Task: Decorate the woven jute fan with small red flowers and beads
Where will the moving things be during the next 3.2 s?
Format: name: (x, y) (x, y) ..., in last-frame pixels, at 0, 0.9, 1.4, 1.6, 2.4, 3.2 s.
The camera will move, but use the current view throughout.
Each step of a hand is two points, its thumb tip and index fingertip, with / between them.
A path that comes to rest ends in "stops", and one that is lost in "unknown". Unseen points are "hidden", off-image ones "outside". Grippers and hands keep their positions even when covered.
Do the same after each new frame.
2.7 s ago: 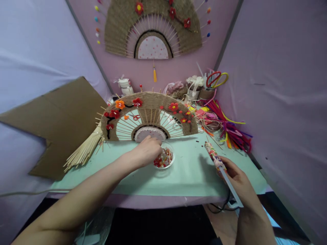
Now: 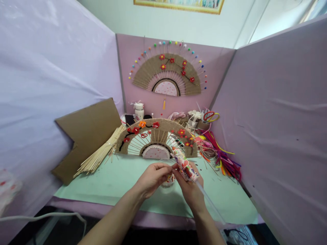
floral-patterned hot glue gun: (185, 168) (195, 167) (184, 172) (183, 173) (180, 174) (179, 175)
small bead: hidden (160, 149) (159, 152) (160, 155) (161, 157) (160, 159)
left hand: (175, 168)/(174, 171) (161, 149)/(158, 147) (159, 151)/(158, 150) (159, 153)/(157, 153) (161, 158)/(158, 157) (162, 159)/(159, 159)
right hand: (175, 168)/(177, 166) (183, 171)/(181, 170) (175, 178)/(174, 184) (175, 179)/(172, 183) (173, 180)/(170, 186) (173, 180)/(169, 186)

